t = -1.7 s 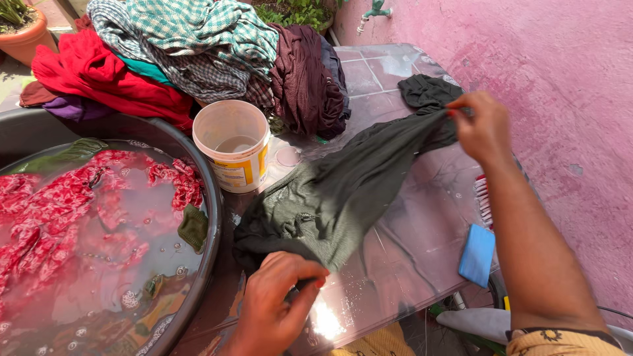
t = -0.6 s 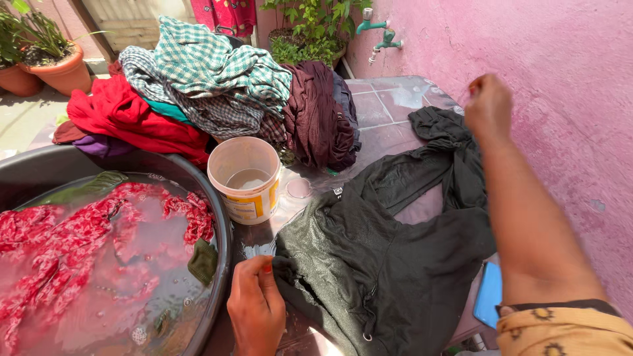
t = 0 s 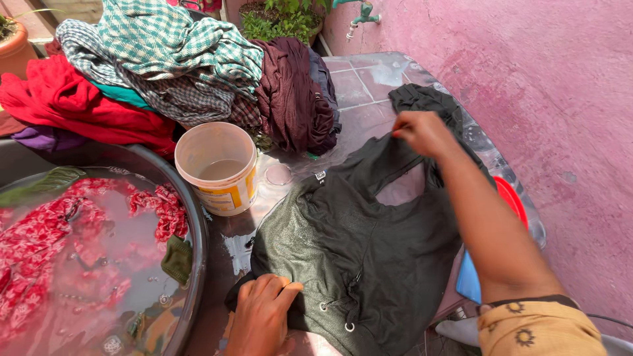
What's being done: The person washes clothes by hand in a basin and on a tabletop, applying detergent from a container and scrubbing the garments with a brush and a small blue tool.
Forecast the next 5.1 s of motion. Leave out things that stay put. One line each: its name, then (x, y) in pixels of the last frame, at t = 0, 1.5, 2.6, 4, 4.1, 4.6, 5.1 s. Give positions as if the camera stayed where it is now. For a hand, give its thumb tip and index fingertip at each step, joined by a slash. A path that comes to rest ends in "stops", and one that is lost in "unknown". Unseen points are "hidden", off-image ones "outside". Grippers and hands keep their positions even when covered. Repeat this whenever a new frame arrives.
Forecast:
dark green trousers: (371, 232) (341, 196) (374, 207) stops
white plastic tub with yellow label: (219, 168) (219, 168) (212, 168) (285, 175) (288, 175) (304, 171) (290, 169)
left hand: (288, 301)/(298, 284) (345, 294)/(342, 252) (255, 187)/(205, 155) (323, 219)/(327, 202) (325, 218)/(332, 199) (353, 209)/(363, 190) (331, 197)/(331, 179)
right hand: (397, 134)/(397, 128) (357, 163)/(370, 142) (317, 203)/(325, 180) (326, 203)/(340, 173) (329, 201)/(341, 174) (320, 209)/(337, 176) (323, 204)/(339, 177)

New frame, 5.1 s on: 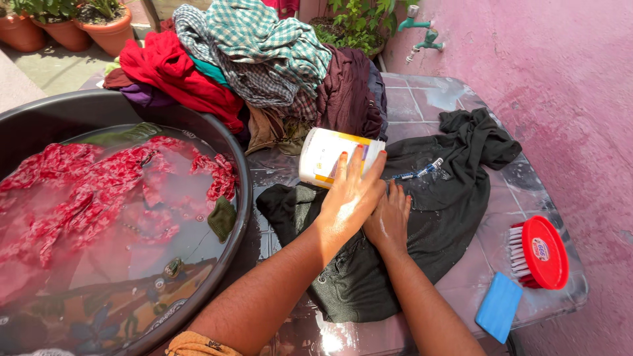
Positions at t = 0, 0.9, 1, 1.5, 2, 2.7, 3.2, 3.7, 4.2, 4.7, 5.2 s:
white plastic tub with yellow label: (340, 160) outside outside hidden hidden hidden hidden hidden hidden hidden hidden
blue soap bar: (500, 307) (500, 307) (500, 307) (492, 284) (486, 264) (460, 180) (421, 165) (337, 190) (328, 217) (395, 181) (473, 186)
left hand: (374, 192)/(377, 175) (113, 222)/(69, 197) (227, 255)/(205, 221) (366, 270)/(364, 235) (376, 287)/(367, 219) (339, 298)/(314, 227) (325, 263)/(301, 225) (321, 261)/(303, 219) (325, 270)/(307, 220) (329, 265)/(311, 217) (339, 279)/(324, 225)
right hand: (361, 203)/(382, 181) (361, 202)/(370, 185) (362, 208)/(374, 187) (482, 274)/(497, 257) (471, 255)/(492, 232) (447, 181)/(459, 171) (417, 170)/(423, 154) (340, 218)/(332, 202) (311, 229)/(309, 206) (376, 193)/(382, 179) (463, 185)/(483, 174)

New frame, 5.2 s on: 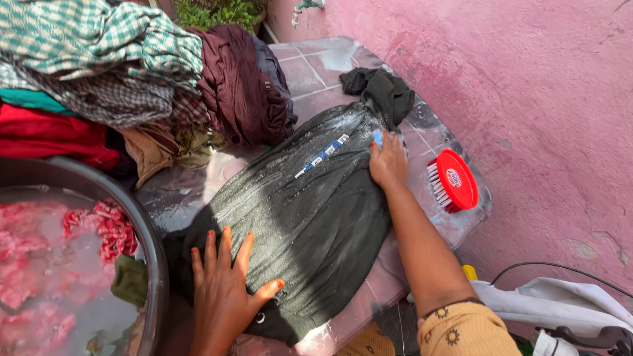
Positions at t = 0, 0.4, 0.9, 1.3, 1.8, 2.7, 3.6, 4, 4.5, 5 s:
blue soap bar: (380, 140) (365, 220) (427, 226) stops
red scrub brush: (452, 181) (452, 181) (452, 181) (452, 181) (452, 181) (346, 192) (240, 234) (225, 221) (212, 242) (398, 127)
left hand: (282, 282)/(248, 233) (285, 282)/(268, 240) (298, 276)/(276, 235) (290, 274)/(264, 232) (297, 284)/(276, 236) (280, 326)/(223, 266) (287, 322)/(228, 265) (289, 317)/(231, 265) (294, 319)/(232, 263) (291, 209)/(253, 192)
right hand: (373, 141)/(386, 125) (353, 231)/(361, 205) (390, 186)/(388, 178) (328, 179)/(343, 152) (381, 196)/(382, 181) (341, 205)/(347, 192) (263, 265)/(254, 249) (249, 253)/(244, 238) (243, 262)/(231, 241) (405, 111)/(408, 103)

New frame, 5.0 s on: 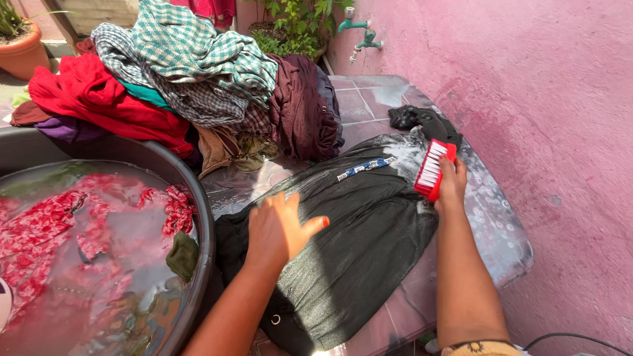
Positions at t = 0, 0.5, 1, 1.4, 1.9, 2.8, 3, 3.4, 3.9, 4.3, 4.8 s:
dark green trousers: (346, 222) (368, 226) (341, 234) (329, 227) (330, 228) (335, 219) (329, 230) (331, 244) (334, 238) (325, 241) (344, 211)
red scrub brush: (435, 170) (432, 197) (484, 217) (476, 213) (476, 213) (476, 213) (476, 213) (476, 213) (476, 213) (470, 222) (351, 252)
left hand: (325, 224)/(293, 204) (385, 277)/(370, 220) (260, 316)/(275, 287) (295, 325)/(297, 279) (265, 252)/(265, 250) (267, 243)/(269, 236) (264, 241)/(261, 226) (337, 311)/(339, 307) (332, 284)/(330, 266) (304, 271)/(313, 255) (318, 301)/(305, 257)
right hand: (442, 157)/(446, 150) (438, 183)/(438, 176) (464, 218)/(481, 205) (427, 189)/(438, 175) (377, 137)/(390, 130) (424, 155)/(427, 157) (439, 145)/(439, 145) (502, 122)/(504, 122) (454, 192)/(467, 176) (449, 222)/(478, 199) (339, 294)/(330, 257)

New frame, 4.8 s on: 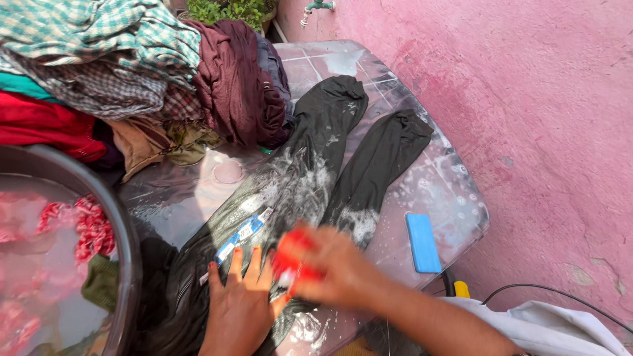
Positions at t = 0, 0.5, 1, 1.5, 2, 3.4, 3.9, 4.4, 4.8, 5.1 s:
dark green trousers: (297, 203) (297, 203) (297, 203) (297, 203) (297, 203) (271, 274) (254, 280) (187, 295) (208, 274) (291, 142)
red scrub brush: (298, 257) (280, 249) (244, 229) (234, 185) (442, 164) (460, 203) stops
left hand: (286, 298)/(267, 254) (274, 310)/(270, 262) (275, 301)/(264, 269) (278, 305)/(269, 270) (314, 294)/(288, 254) (310, 257)/(294, 195) (240, 184)/(231, 155) (153, 175)/(137, 138) (207, 183)/(200, 148) (203, 113)/(174, 83)
right hand: (304, 290)/(291, 252) (304, 244)/(300, 228) (272, 239)/(263, 221) (256, 218)/(246, 202) (425, 154)/(441, 145) (299, 307)/(286, 292) (316, 293)/(345, 227) outside/(185, 283) (235, 319)/(220, 283) (347, 116)/(333, 109)

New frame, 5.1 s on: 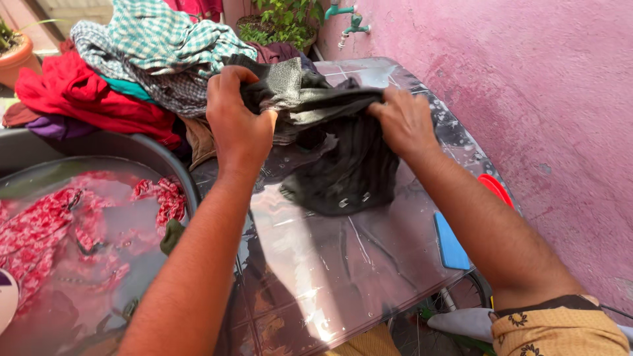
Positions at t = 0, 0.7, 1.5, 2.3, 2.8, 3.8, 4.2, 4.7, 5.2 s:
dark green trousers: (331, 138) (331, 189) (320, 200) (336, 184) (344, 180) (345, 196) (329, 179) (357, 186) (340, 194)
red scrub brush: (497, 191) (497, 191) (497, 191) (497, 191) (497, 191) (497, 191) (497, 191) (486, 201) (439, 182)
left hand: (266, 105)/(248, 79) (269, 267)/(249, 243) (270, 272)/(268, 242) (272, 262)/(274, 252) (277, 273)/(275, 265) (306, 303)/(301, 267) (278, 278)/(280, 265) (327, 297)/(312, 230) (294, 283)/(289, 266)
right hand: (382, 119)/(370, 112) (394, 202)/(387, 194) (376, 153)/(380, 126) (381, 181)/(376, 161) (361, 145)/(348, 135) (387, 210)/(384, 191) (419, 178)/(417, 171) (482, 200)/(500, 185) (433, 188)/(449, 175)

